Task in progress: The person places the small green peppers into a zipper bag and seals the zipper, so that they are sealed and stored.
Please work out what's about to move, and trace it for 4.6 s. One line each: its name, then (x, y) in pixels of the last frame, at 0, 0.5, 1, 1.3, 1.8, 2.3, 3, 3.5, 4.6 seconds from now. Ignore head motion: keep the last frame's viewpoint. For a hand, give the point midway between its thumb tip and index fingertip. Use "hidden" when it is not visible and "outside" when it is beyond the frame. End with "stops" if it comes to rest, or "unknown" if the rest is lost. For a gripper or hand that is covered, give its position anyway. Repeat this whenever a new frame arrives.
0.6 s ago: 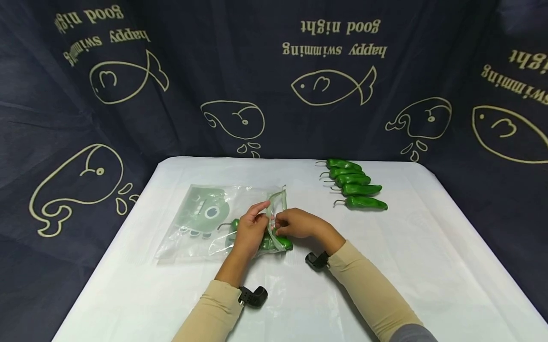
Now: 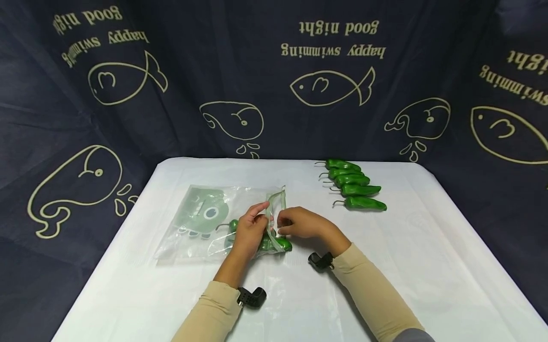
small green pepper: (364, 203) (364, 203) (364, 203) (364, 204) (364, 203) (364, 203) (363, 201) (360, 201) (332, 207)
right hand: (281, 231) (313, 211) (348, 204) (362, 203) (367, 204) (366, 204) (367, 201) (362, 203) (335, 210)

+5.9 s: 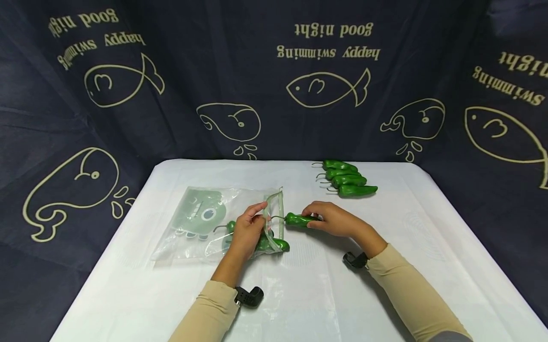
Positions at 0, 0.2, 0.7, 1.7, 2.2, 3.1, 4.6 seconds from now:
small green pepper: (303, 220) (300, 220) (293, 220) (280, 222) (277, 222) (274, 222) (266, 221)
right hand: (305, 223) (303, 223) (294, 222) (282, 223) (281, 224) (284, 224) (280, 221)

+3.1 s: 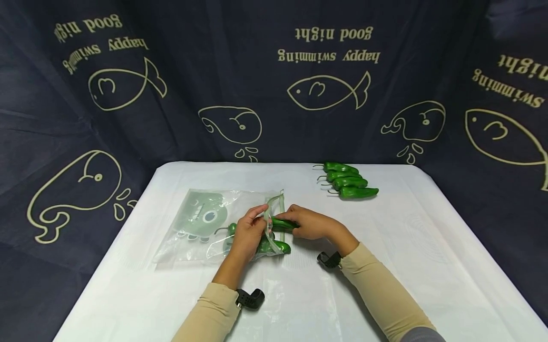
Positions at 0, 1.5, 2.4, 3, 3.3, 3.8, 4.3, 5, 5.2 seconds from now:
small green pepper: (275, 224) (267, 223) (262, 223) (260, 221) (257, 221) stops
right hand: (285, 226) (281, 223) (278, 221) (276, 224) (275, 225) (274, 224) (275, 218) (294, 209) (300, 206)

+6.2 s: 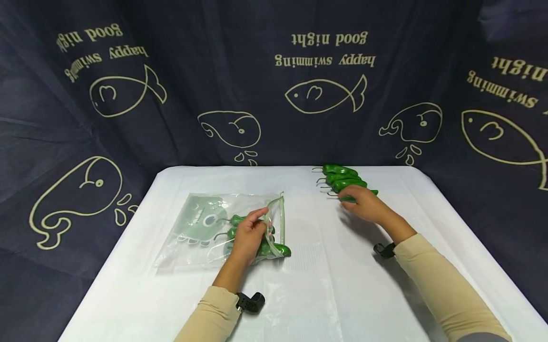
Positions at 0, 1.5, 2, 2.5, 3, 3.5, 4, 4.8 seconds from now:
small green pepper: (356, 195) (354, 195) (353, 196) (346, 197) (334, 201) (314, 209) (296, 214) (282, 216)
right hand: (342, 200) (354, 195) (354, 195) (346, 198) (333, 204) (313, 212) (294, 217) (280, 218)

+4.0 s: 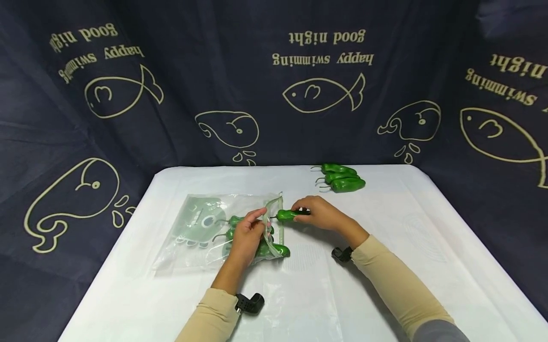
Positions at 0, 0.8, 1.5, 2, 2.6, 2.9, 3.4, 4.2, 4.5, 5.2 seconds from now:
small green pepper: (295, 215) (281, 217) (275, 218) (271, 217) (269, 216) (268, 214) (267, 215) (264, 214) stops
right hand: (293, 218) (279, 219) stops

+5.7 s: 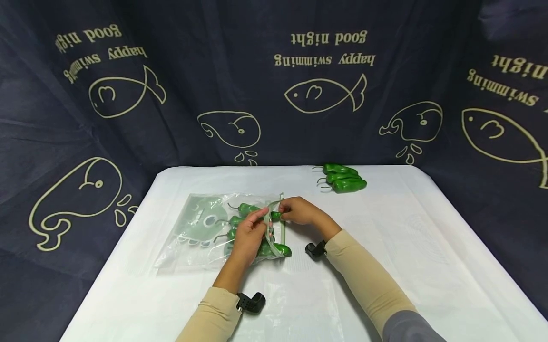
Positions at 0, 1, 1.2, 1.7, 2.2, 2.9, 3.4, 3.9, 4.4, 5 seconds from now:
small green pepper: (349, 185) (349, 185) (349, 185) (349, 185) (349, 185) (348, 185) (347, 187) (346, 189) (343, 191) (339, 192)
right hand: (282, 218) (279, 217) (279, 218) (298, 199) (341, 180) (348, 184) (348, 187) (347, 190) (344, 191) (340, 192)

